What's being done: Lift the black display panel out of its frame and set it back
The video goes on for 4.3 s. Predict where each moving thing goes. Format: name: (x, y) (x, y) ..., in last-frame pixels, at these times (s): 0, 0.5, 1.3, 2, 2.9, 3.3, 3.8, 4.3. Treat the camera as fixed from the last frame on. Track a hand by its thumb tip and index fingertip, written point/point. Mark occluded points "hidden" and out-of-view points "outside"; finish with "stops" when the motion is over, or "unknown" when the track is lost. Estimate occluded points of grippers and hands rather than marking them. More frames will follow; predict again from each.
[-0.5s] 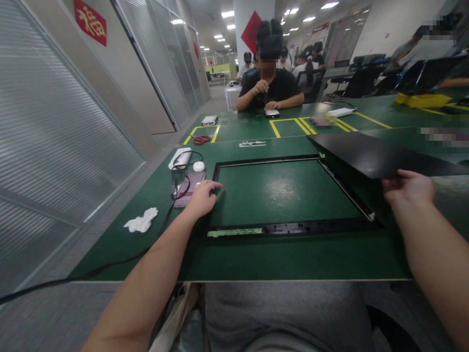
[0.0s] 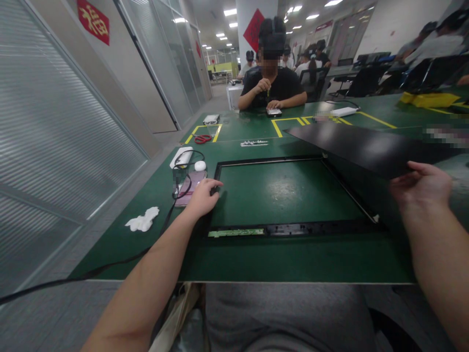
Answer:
black display panel: (351, 155) (317, 158) (279, 176) (275, 178) (278, 185) stops
left hand: (216, 193)/(223, 186) (213, 174)/(217, 171) (216, 179)/(216, 175) (219, 182)/(216, 176) (226, 187)/(222, 183) stops

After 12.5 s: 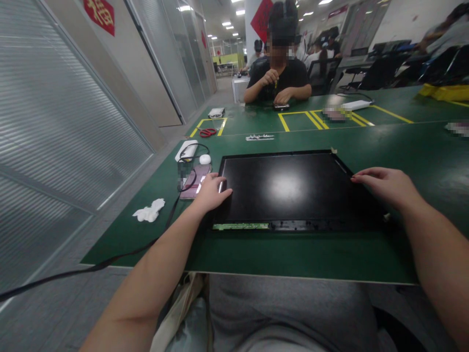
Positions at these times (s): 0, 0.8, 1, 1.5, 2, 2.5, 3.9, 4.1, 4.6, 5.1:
left hand: (230, 190)/(225, 181) (228, 188)/(224, 176) (227, 188)/(225, 177) (219, 187)/(225, 177) (218, 185)/(227, 176) (221, 180)/(223, 167) (227, 172)/(227, 170) (225, 177)/(228, 171) (224, 169)/(225, 167) (228, 174)/(228, 170)

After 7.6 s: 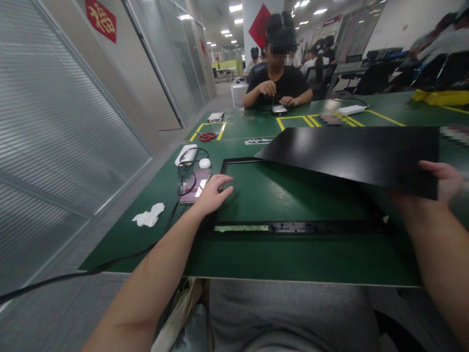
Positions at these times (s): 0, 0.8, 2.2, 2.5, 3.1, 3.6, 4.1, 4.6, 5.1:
black display panel: hidden (401, 153) hidden (385, 154) (368, 147) (314, 169) (279, 167) (281, 173) (286, 176)
left hand: (233, 189)/(234, 181) (234, 193)/(237, 186) (236, 196)/(239, 189) (235, 196)/(239, 190) (232, 190)/(235, 183) (223, 174)/(225, 171) (217, 175)/(217, 165) (225, 180)/(218, 170) (231, 187)/(218, 173)

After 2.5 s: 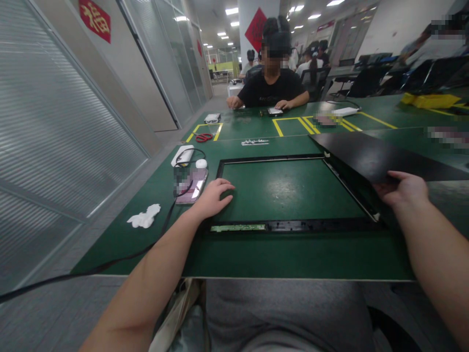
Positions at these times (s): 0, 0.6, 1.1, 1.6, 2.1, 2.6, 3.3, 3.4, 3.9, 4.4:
black display panel: (375, 154) (359, 148) (309, 169) (275, 167) (277, 173) (282, 175) (285, 176) stops
left hand: (232, 196)/(236, 190) (228, 190)/(232, 183) (219, 175)/(222, 172) (214, 175)/(214, 165) (221, 180)/(214, 170) (228, 187)/(215, 174) (230, 192)/(220, 170) (230, 192)/(220, 170) (231, 195)/(220, 175) (231, 195)/(221, 175)
right hand: (387, 172)/(394, 169) (398, 162)/(402, 161) (384, 169)/(387, 165) (371, 165)/(352, 167) (367, 169)/(356, 169) (365, 171)/(355, 170) (361, 172)/(357, 170) stops

